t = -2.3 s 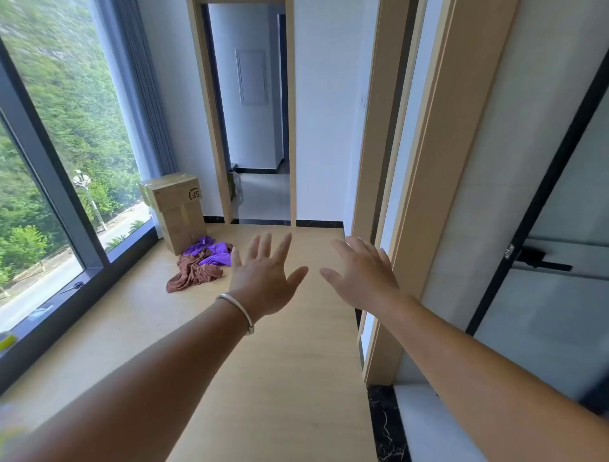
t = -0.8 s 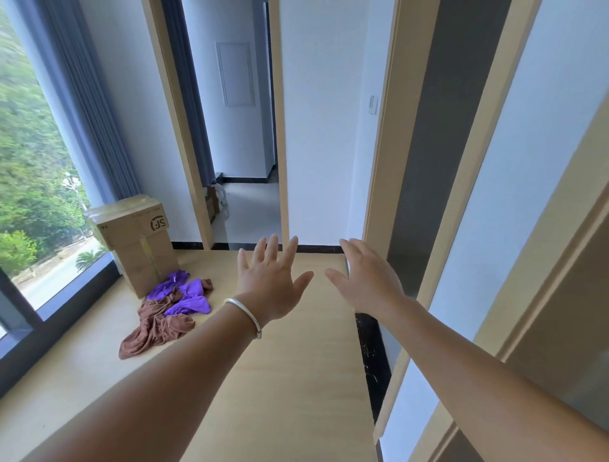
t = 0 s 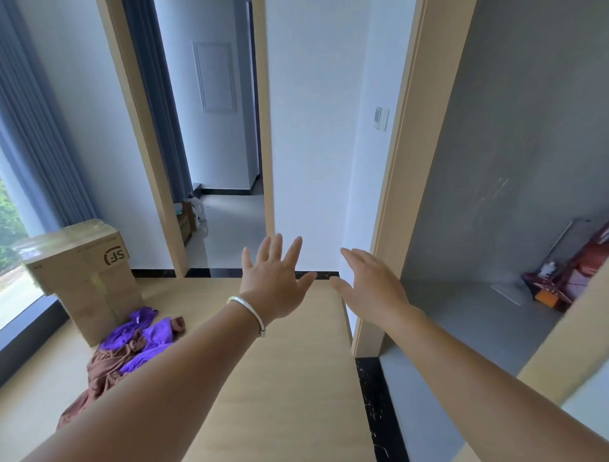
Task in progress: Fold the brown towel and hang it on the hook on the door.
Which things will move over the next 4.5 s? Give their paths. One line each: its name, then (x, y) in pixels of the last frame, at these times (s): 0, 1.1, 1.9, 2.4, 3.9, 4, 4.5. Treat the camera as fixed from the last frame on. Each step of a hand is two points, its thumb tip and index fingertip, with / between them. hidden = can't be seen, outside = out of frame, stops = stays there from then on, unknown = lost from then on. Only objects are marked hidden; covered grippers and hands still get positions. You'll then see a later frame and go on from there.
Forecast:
left hand: (313, 269)/(298, 233) (312, 192)/(301, 175) (289, 165)/(282, 153) (266, 163)/(257, 153) (144, 239)/(126, 242) (143, 247)/(125, 252) (144, 300)/(131, 311)
right hand: (333, 273)/(344, 245) (325, 197)/(329, 184) (297, 168)/(301, 161) (272, 163)/(272, 156) (153, 227)/(142, 227) (150, 236)/(139, 236) (152, 283)/(143, 286)

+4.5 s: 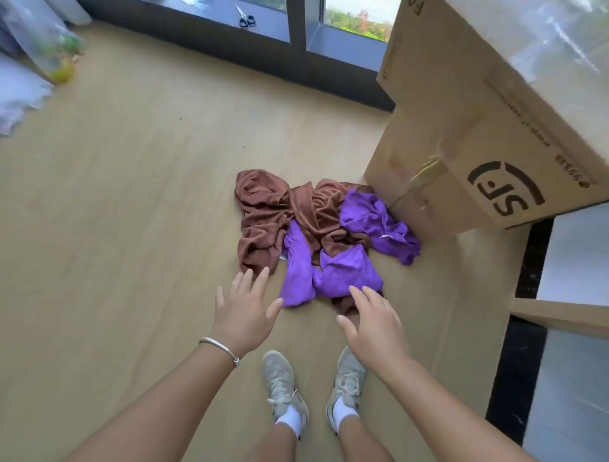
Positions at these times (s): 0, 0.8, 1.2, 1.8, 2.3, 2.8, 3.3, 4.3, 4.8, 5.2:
brown towel: (259, 250) (263, 245) (254, 253) (222, 252) (221, 251) (225, 256) (215, 255) (93, 253) outside outside
left hand: (279, 296)/(264, 265) (267, 256)/(261, 238) (242, 242)/(240, 239) (233, 267)/(226, 259) (220, 261)/(222, 259) (222, 246)/(216, 239) (198, 234)/(201, 235) outside outside outside
right hand: (339, 314)/(352, 284) (288, 252)/(291, 249) (265, 237)/(266, 223) (248, 252)/(249, 238) (246, 240)/(246, 239) (215, 231)/(218, 233) (222, 244)/(221, 246) (146, 202)/(141, 203) outside (91, 241)/(90, 235)

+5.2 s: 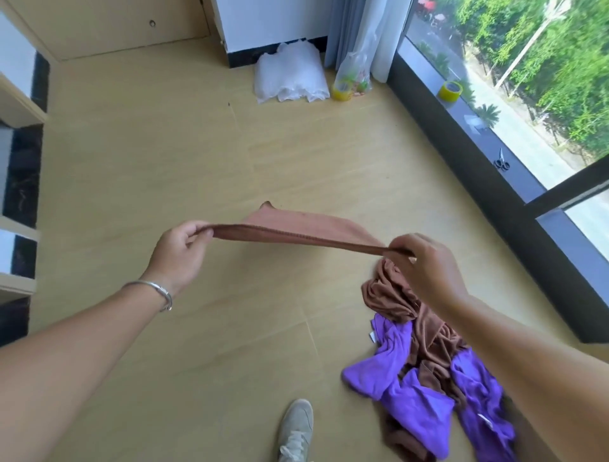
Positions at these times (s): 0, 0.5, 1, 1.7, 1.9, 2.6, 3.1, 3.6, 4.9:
brown towel: (303, 231) (306, 343) (299, 345) (302, 340) (302, 338) (303, 303) (303, 308) (303, 307) outside
left hand: (207, 230)/(217, 234) (236, 386)/(245, 390) (246, 330)/(248, 335) (265, 301)/(260, 297) (265, 295)/(261, 295) (274, 340)/(270, 328) (264, 353)/(267, 347) (263, 366)/(267, 357) outside
right hand: (387, 255)/(390, 251) (380, 391)/(368, 386) (352, 333)/(346, 332) (329, 300)/(331, 290) (334, 296)/(338, 291) (343, 339)/(343, 330) (345, 339)/(348, 336) (348, 330)/(350, 333) outside

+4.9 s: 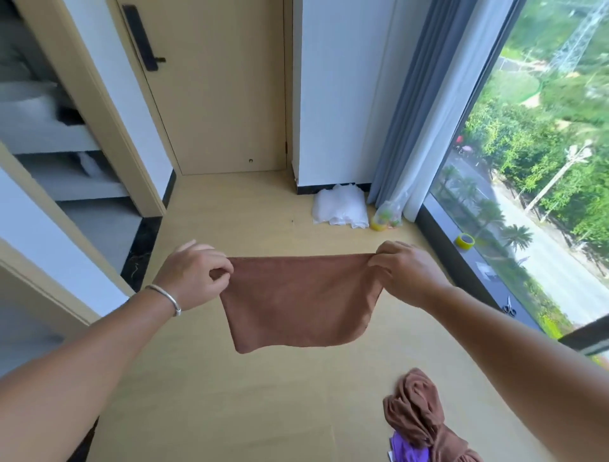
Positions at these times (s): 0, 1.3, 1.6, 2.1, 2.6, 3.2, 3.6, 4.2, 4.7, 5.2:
brown towel: (301, 300) (196, 77) (190, 50) (150, 24) (137, 11) (160, 5) outside outside outside outside
left hand: (225, 275)/(227, 279) (148, 61)/(152, 62) (143, 36)/(164, 43) (124, 16)/(145, 17) (126, 5)/(131, 4) outside outside outside outside outside
right hand: (381, 270)/(369, 269) (221, 57)/(220, 58) (217, 36)/(202, 39) (183, 16)/(168, 15) (161, 9)/(154, 7) outside outside outside outside outside

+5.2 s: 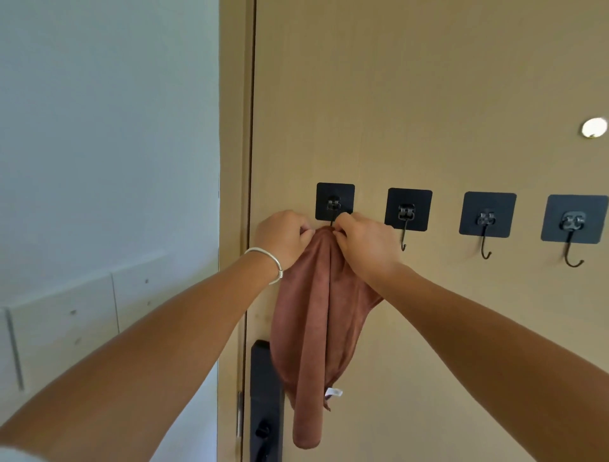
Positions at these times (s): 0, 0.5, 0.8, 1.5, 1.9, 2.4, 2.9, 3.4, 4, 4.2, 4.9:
brown towel: (317, 319) (329, 324) (326, 334) (361, 364) (361, 364) hidden hidden hidden hidden hidden hidden
left hand: (311, 228)/(311, 237) (316, 228)/(323, 229) (333, 238)/(327, 237) (404, 260)/(396, 216) (565, 403)/(534, 327) unknown
right hand: (337, 227)/(341, 229) (344, 240)/(337, 239) (339, 258)/(327, 245) (421, 297)/(423, 270) outside unknown

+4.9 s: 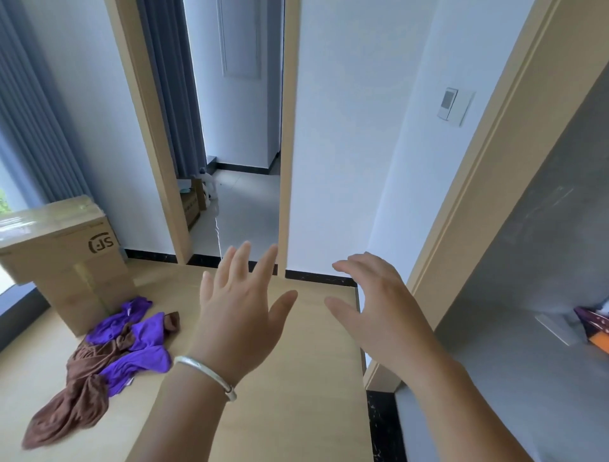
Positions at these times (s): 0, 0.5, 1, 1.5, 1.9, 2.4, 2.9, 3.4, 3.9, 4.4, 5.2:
left hand: (293, 285)/(272, 237) (316, 206)/(301, 178) (285, 177)/(275, 158) (231, 148)/(219, 135) (174, 160)/(156, 149) (123, 158)/(96, 151) (77, 203)/(47, 207) (70, 288)/(52, 303) (121, 349)/(114, 356) (95, 374)/(90, 380) (58, 418)/(63, 419)
right hand: (329, 295)/(330, 261) (336, 214)/(337, 194) (298, 182)/(299, 169) (244, 147)/(242, 141) (188, 153)/(182, 148) (135, 149)/(124, 146) (93, 193)/(79, 193) (76, 257)/(64, 261) (115, 328)/(109, 333) (86, 370)/(86, 371) (46, 390)/(46, 392)

